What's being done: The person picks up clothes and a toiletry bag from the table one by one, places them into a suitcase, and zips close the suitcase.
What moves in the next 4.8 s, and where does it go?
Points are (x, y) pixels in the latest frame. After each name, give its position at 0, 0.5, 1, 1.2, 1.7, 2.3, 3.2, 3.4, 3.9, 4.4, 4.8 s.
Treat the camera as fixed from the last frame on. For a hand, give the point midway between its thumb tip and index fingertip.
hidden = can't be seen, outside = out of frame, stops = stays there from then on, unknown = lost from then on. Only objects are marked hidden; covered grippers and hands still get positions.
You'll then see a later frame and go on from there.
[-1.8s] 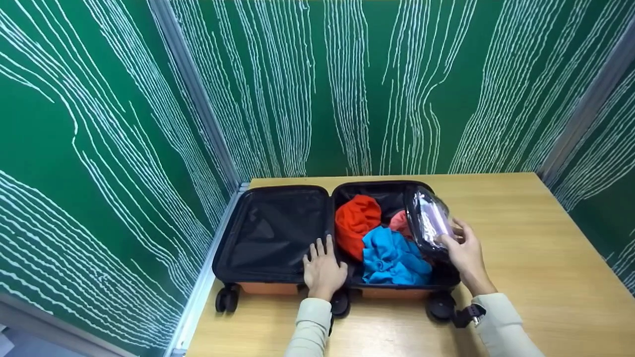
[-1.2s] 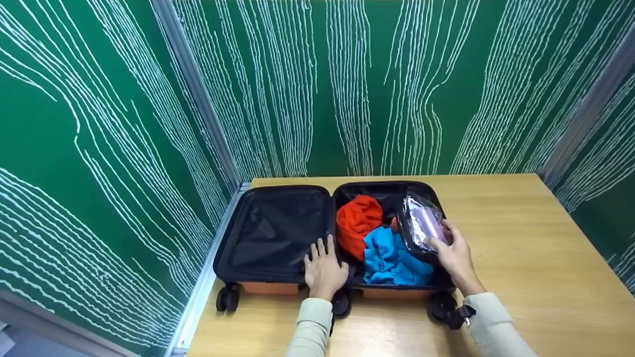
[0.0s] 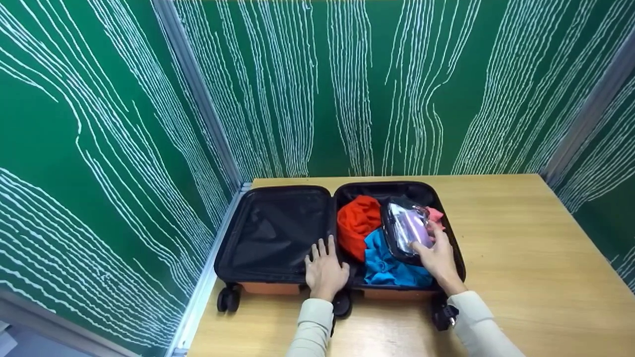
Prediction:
right hand: (433, 230) (428, 234) (425, 236) (424, 238) (419, 240) (416, 241) (419, 236) (418, 236) (417, 236) (423, 237) (442, 241)

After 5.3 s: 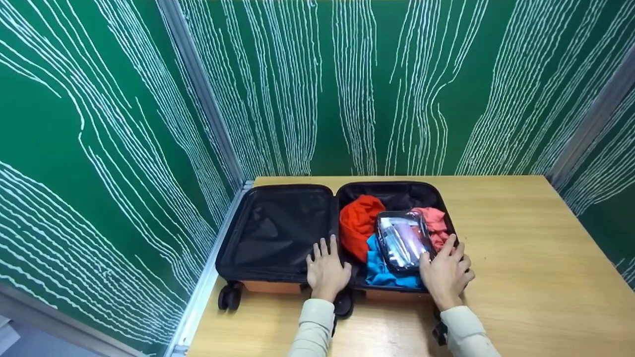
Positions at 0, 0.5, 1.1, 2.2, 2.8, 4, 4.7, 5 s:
left hand: (352, 246) (352, 246) (352, 246) (353, 247) (345, 256) (294, 270) stops
right hand: (453, 241) (465, 248) (472, 255) (463, 271) (465, 263) stops

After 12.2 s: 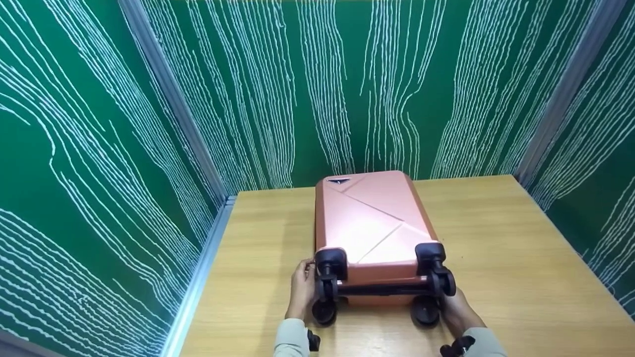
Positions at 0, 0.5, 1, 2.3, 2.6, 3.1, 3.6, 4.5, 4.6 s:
left hand: (327, 261) (327, 267) (326, 264) (325, 261) (324, 267) (326, 273) (331, 280) (332, 278) (329, 274)

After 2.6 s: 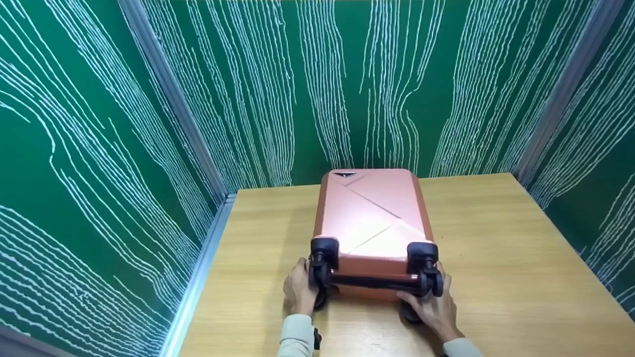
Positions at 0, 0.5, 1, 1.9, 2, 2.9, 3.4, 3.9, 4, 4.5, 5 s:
left hand: (323, 264) (325, 271) (330, 277) (331, 275) (328, 271) (314, 250) (309, 244) (311, 248) (314, 251) (322, 266) (322, 268)
right hand: (429, 274) (424, 274) (420, 274) (417, 276) (415, 279) (403, 296) (387, 301) (387, 302) (387, 301) (383, 300) (446, 254)

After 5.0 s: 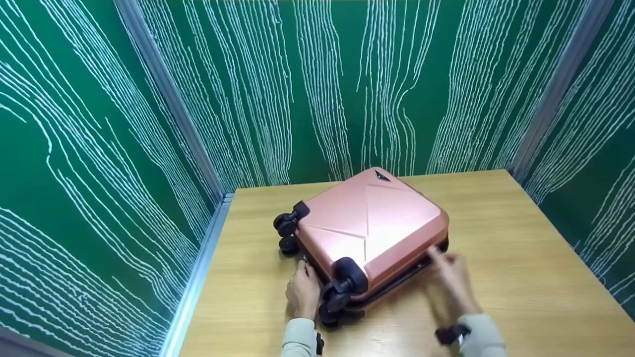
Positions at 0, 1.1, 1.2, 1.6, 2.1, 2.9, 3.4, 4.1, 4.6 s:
rose-gold hard-shell suitcase: (370, 235) (376, 240) (378, 241) (380, 245) stops
left hand: (322, 265) (320, 259) (320, 258) (319, 251) (320, 248) (321, 248) (321, 247) (322, 264) (323, 269)
right hand: (445, 250) (457, 231) (458, 236) (461, 251) (461, 263) (357, 273) (336, 270) (335, 267) (346, 263)

